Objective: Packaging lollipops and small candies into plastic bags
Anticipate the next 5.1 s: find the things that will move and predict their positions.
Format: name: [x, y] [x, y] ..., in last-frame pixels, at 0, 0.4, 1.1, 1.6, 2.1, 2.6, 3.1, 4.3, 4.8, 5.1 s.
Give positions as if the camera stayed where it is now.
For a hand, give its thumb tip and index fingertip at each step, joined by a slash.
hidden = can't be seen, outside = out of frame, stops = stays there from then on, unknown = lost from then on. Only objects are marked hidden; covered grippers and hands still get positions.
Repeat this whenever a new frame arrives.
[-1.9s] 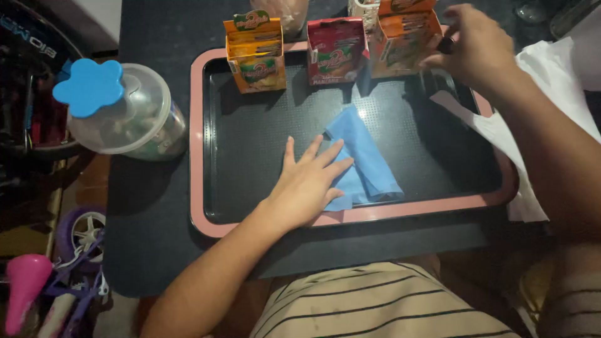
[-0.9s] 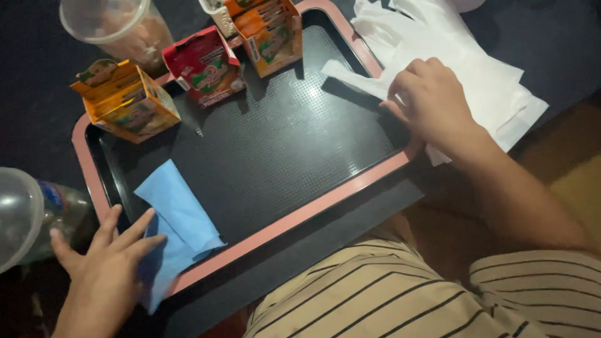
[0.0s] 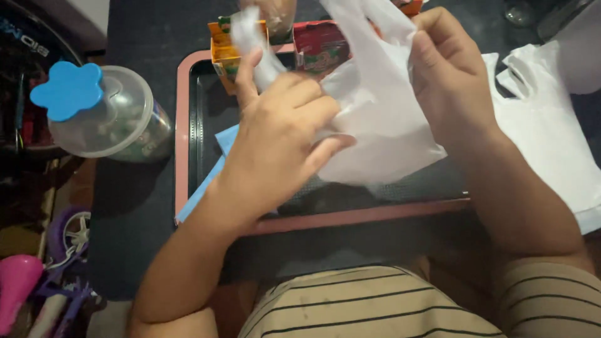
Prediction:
white plastic bag: [380, 117] [360, 186] [395, 141] [360, 120] [338, 157] [325, 150] [323, 160] [343, 173] [348, 174] [349, 176]
white lattice basket: [356, 11] [356, 11] [356, 11] [356, 11] [356, 11] [356, 11] [356, 11] [356, 11] outside outside
left hand: [353, 141]/[324, 129] [361, 128]/[328, 144] [325, 136]/[331, 127] [305, 128]/[343, 106] [309, 175]/[308, 187] [311, 184]/[289, 184] [303, 189]/[293, 179] [313, 201]/[299, 183] [321, 194]/[313, 177] [321, 200]/[314, 180]
right hand: [415, 37]/[415, 43] [445, 64]/[352, 34] [444, 39]/[425, 47] [419, 122]/[414, 140] [374, 136]/[370, 148] [347, 166]/[353, 159] [353, 170]/[350, 172] [445, 17]/[443, 9] [427, 9]/outside outside

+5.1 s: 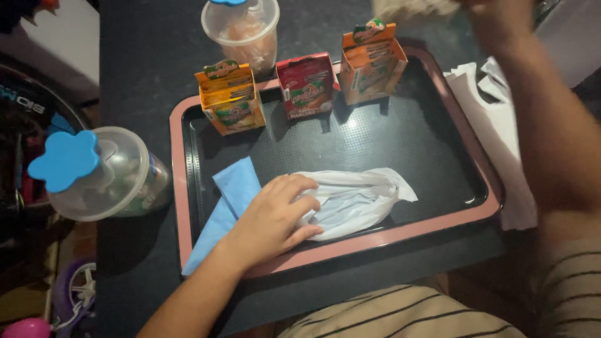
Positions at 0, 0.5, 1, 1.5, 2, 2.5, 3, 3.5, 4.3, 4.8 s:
white plastic bag: [347, 201] [341, 201] [335, 202] [334, 202] [329, 205] [338, 202] [334, 201] [341, 199] stops
white lattice basket: [418, 8] [380, 97] [341, 117] stops
green lollipop: hidden hidden hidden hidden hidden [357, 109] [322, 186] [318, 196] stops
orange-brown lollipop: hidden hidden hidden hidden hidden hidden hidden [333, 133] [307, 205] [307, 205]
left hand: [322, 229]/[312, 210] [314, 235]/[303, 212] [304, 209]/[293, 203] [306, 230]/[297, 194] [308, 225]/[298, 188] [310, 226]/[299, 183] [310, 227]/[298, 181] [310, 229]/[298, 180] [311, 229]/[298, 178] [309, 213]/[304, 216]
right hand: [473, 4]/[476, 8] [435, 119]/[446, 101] [380, 149]/[388, 114] [348, 124]/[346, 116] [339, 179]/[348, 172] [368, 111]/[364, 113] [368, 171]/[361, 171] [330, 142]/[337, 136] [330, 151]/[333, 148] [353, 105]/[332, 112]

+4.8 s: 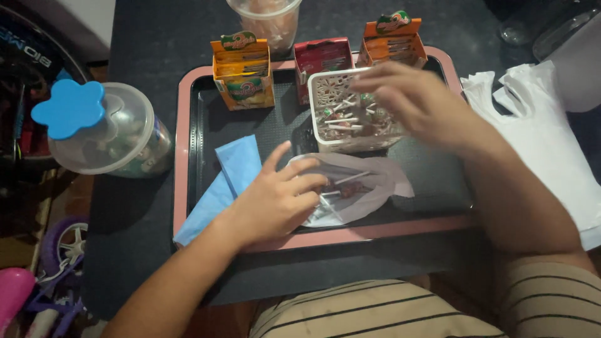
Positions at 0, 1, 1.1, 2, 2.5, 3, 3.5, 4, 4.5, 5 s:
left hand: [314, 198]/[309, 201] [303, 185]/[295, 178] [302, 184]/[294, 179] [295, 190]/[305, 151] [295, 192]/[307, 152] [295, 189]/[304, 150] [295, 191]/[306, 156] [297, 192]/[303, 163] stops
right hand: [377, 94]/[353, 99] [344, 151]/[360, 138] [344, 144]/[356, 133] [347, 119]/[348, 116] [336, 143]/[338, 125] [368, 114]/[351, 107] [358, 127]/[356, 120] [368, 133]/[346, 132] [347, 137]/[359, 130] [367, 107]/[356, 102]

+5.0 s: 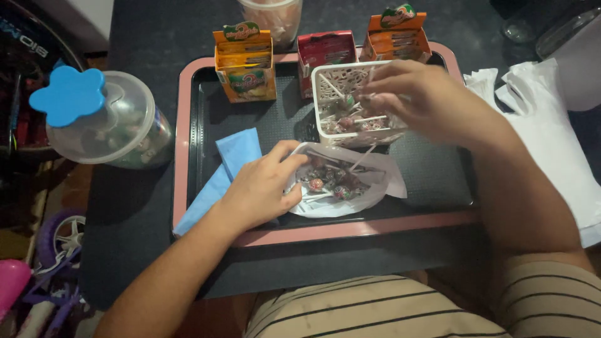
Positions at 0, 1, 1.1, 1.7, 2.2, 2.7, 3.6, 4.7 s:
green lollipop: hidden hidden hidden [360, 149] [349, 210] stops
left hand: [297, 188]/[304, 160] [303, 195]/[309, 171] [304, 195]/[305, 176] [311, 196]/[321, 184] [311, 196]/[305, 167] [294, 190]/[313, 153] [292, 191]/[314, 148] [292, 182]/[315, 147]
right hand: [372, 103]/[361, 98] [347, 114]/[341, 106] [344, 118]/[340, 107] [366, 140]/[356, 140] [354, 121]/[352, 111] [367, 126]/[373, 101] [374, 120]/[380, 119] [377, 151]/[359, 143]

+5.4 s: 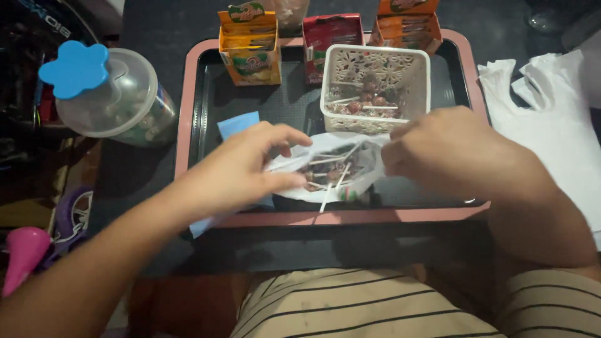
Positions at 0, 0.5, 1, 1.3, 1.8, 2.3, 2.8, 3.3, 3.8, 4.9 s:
white plastic bag: [331, 167] [337, 142] [319, 147] [344, 146] [351, 163] [338, 166] [374, 158] [362, 164] [352, 170] [277, 133]
green lollipop: [347, 194] [357, 197] [370, 199] [350, 154] hidden hidden hidden hidden hidden hidden
left hand: [299, 180]/[307, 145] [315, 166]/[342, 157] [366, 205]/[357, 192] [340, 161]/[345, 151] [281, 157]/[321, 149] [278, 157]/[253, 185] [333, 95]/[354, 128] [355, 155]/[357, 143] [347, 138]/[338, 156] [244, 108]/[258, 98]
right hand: [395, 164]/[402, 167] [388, 126]/[391, 128] [395, 158]/[392, 167] [449, 163]/[429, 183] [415, 163]/[421, 166] [409, 198]/[411, 191] [382, 234]/[383, 229] [378, 118]/[371, 118] [363, 142]/[364, 109] [412, 149]/[395, 143]

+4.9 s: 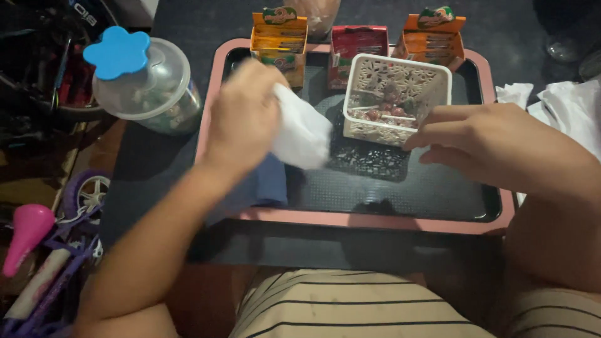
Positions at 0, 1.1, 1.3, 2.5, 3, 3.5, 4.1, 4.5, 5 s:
white plastic bag: [299, 130] [250, 92] stops
white plastic bag: [563, 117] [554, 203] [553, 199] [397, 160] [391, 109] [360, 171] [363, 173] [362, 174] [367, 171]
left hand: [270, 103]/[284, 94] [313, 161]/[342, 118] [353, 167]/[382, 128] [331, 120]/[344, 139] [315, 108]/[343, 85] [320, 174]/[321, 180] [350, 176]/[346, 173] [343, 194]/[329, 170] [337, 146]/[336, 84]
right hand: [427, 158]/[410, 151] [535, 157]/[542, 136] [526, 153]/[528, 145] [506, 76]/[469, 84] [492, 106]/[482, 110] [392, 192]/[395, 195] [377, 189]/[379, 178] [389, 198]/[398, 187] [429, 138]/[432, 127]

